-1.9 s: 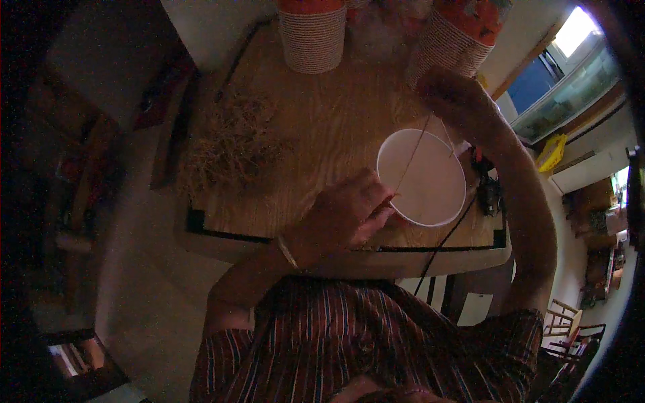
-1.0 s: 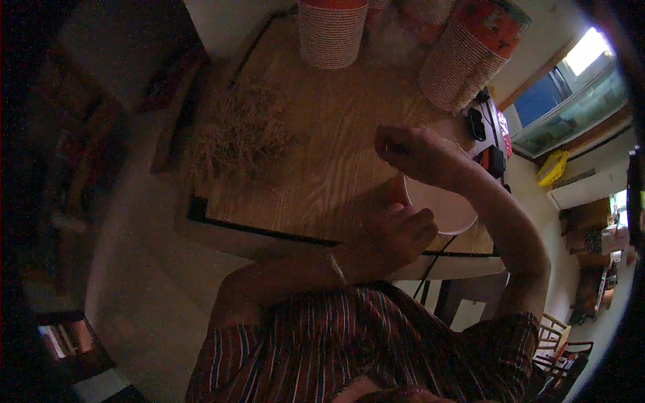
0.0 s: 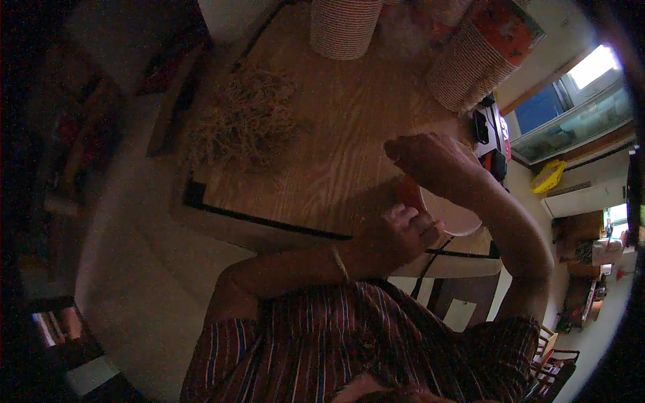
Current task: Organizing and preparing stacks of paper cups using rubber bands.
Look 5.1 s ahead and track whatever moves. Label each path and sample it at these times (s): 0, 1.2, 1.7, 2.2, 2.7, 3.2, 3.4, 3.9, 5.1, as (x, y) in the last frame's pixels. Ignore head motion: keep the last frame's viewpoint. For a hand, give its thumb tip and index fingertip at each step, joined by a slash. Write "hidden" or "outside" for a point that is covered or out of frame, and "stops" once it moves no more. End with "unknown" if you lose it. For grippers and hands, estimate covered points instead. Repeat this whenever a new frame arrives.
orange printed paper cup: (441, 206) (447, 199) (448, 193) (447, 196) (448, 196) (448, 198) (447, 194) (429, 172) (427, 166)
thin tan string: hidden (418, 164) (417, 159) (418, 171) (418, 176) (426, 187) (433, 198) hidden (466, 233)
left hand: (422, 241)/(439, 224) (412, 242)/(432, 225) (419, 240)/(441, 220) (413, 240)/(428, 221) (416, 229)/(435, 209) (415, 206)/(430, 184) (412, 206)/(426, 187) (383, 180)/(387, 159) (410, 125)/(389, 85)
right hand: (400, 161)/(391, 151) (415, 143)/(406, 134) (452, 148)/(437, 138) (437, 154)/(432, 149) (436, 155)/(436, 150) (436, 156)/(432, 148) (444, 151)/(439, 145) (474, 156)/(467, 142) (472, 156)/(472, 140)

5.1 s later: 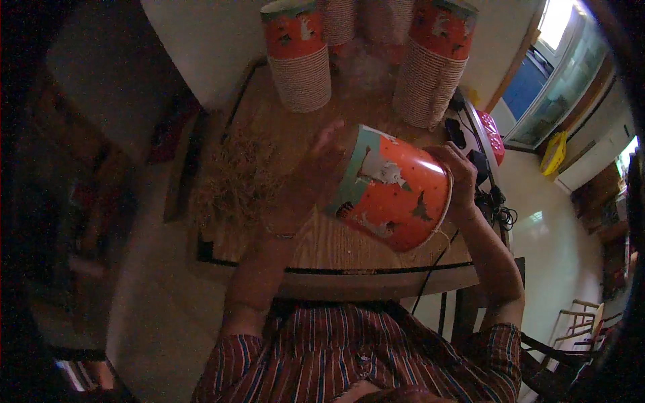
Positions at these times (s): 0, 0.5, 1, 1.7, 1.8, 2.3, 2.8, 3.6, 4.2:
orange printed paper cup: (391, 187) (392, 178) (391, 124) outside outside outside (449, 8) (450, 14) (451, 18)
thin tan string: (444, 238) hidden hidden hidden hidden (468, 41) (467, 49) (467, 49) (465, 56)
left hand: (355, 159)/(340, 127) (357, 192)/(341, 127) (385, 165)/(352, 60) (468, 26)/outside (457, 9)/outside outside outside outside outside
right hand: (432, 164)/(427, 150) (433, 161)/(430, 147) (445, 137)/(435, 118) (505, 28)/(498, 30) (511, 20)/(503, 21) (493, 19)/(484, 21) (479, 36)/(472, 38) (480, 41)/(473, 41) (472, 53)/(465, 53)

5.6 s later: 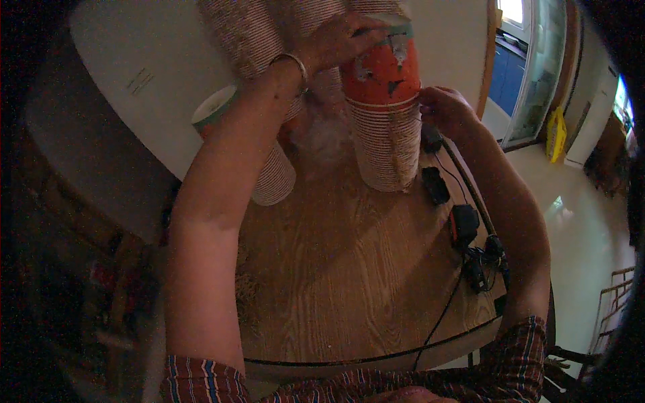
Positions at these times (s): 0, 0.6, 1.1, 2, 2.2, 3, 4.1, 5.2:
orange printed paper cup: (381, 66) (376, 66) (385, 66) (373, 67) (383, 66) (385, 68) (352, 61) (352, 61)
left hand: (384, 35)/(386, 31) (380, 36)/(385, 31) (390, 38)/(391, 33) (379, 39)/(380, 31) (391, 38)/(392, 29) (386, 46)/(388, 31) (245, 308)/(242, 297) (206, 109)/(198, 97)
right hand: (420, 91)/(416, 95) (418, 87)/(412, 91) (419, 99)/(419, 101) (410, 113)/(408, 111) (420, 115)/(415, 110) (418, 122)/(416, 125) (318, 265)/(321, 263) (228, 111)/(232, 83)

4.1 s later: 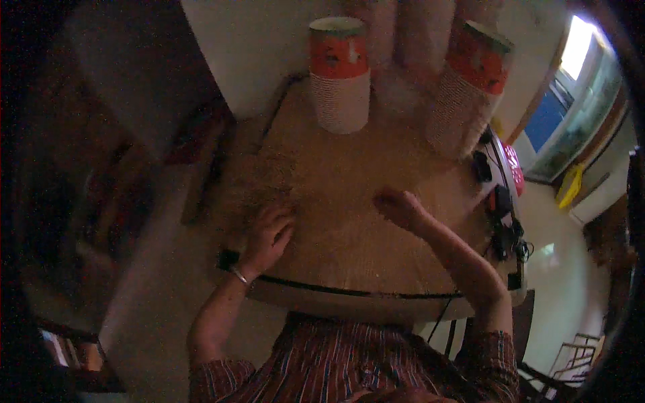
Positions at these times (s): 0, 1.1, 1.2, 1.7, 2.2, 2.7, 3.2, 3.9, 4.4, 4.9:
orange printed paper cup: (339, 48) (336, 39) (331, 38) outside (355, 88) (395, 190) (405, 197) (396, 204) (380, 179) (394, 194)
left hand: (292, 229)/(294, 216) (333, 28)/(318, 17) (331, 22)/(317, 10) outside (308, 50)/(328, 58) (343, 160)/(361, 184) (345, 210)/(361, 221) (346, 226)/(354, 227) (339, 200)/(332, 171) (349, 215)/(348, 185)
right hand: (377, 206)/(378, 205) (345, 40)/(357, 20) (344, 34)/(359, 14) outside (413, 100)/(409, 64) (410, 149)/(398, 131) (391, 140)/(388, 134) (394, 165)/(391, 152) (419, 155)/(417, 149) (427, 171)/(421, 164)

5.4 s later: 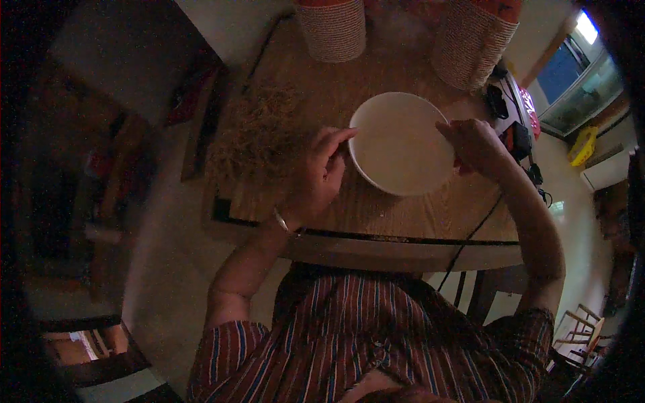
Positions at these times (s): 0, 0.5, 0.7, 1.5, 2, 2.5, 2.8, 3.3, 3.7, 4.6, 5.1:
orange printed paper cup: (402, 144) (411, 147) (417, 142) stops
thin tan string: hidden hidden hidden hidden hidden (327, 171) (374, 166) (399, 163) (386, 190) (383, 203) (400, 212)
left hand: (336, 157)/(353, 129) (346, 139)/(360, 119) (302, 134)/(303, 117) (258, 168)/(258, 154) (256, 168)/(261, 156) (306, 165)/(319, 145) (342, 188)/(361, 151) (367, 205)/(388, 181) (386, 176)/(366, 177) (371, 200)/(365, 199) (389, 219)/(388, 214)
right hand: (443, 143)/(438, 133) (414, 189)/(418, 172) (414, 195)/(417, 188) (391, 261)/(374, 245) (372, 254)/(353, 231) (345, 219)/(338, 206) (372, 186)/(353, 187) (400, 164)/(380, 168) (388, 206)/(381, 203) (388, 211)/(385, 213) (412, 224)/(413, 212)

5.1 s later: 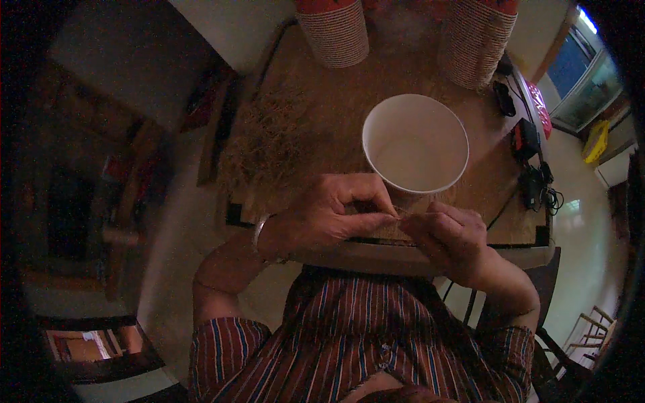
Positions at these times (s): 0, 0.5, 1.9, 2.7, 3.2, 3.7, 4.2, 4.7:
orange printed paper cup: (415, 146) (415, 146) (415, 146) (419, 158) (417, 162) stops
thin tan string: (398, 215) (415, 206) (398, 186) (394, 175) (386, 180) (382, 176) stops
left hand: (387, 222)/(386, 217) (397, 223)/(396, 219) (370, 195)/(385, 180) (351, 156)/(353, 144) (353, 166)/(354, 150) unknown
right hand: (412, 228)/(412, 215) (426, 237)/(420, 219) (409, 184)/(406, 181) (396, 156)/(398, 155) (389, 157)/(391, 155) (386, 158)/(386, 154) stops

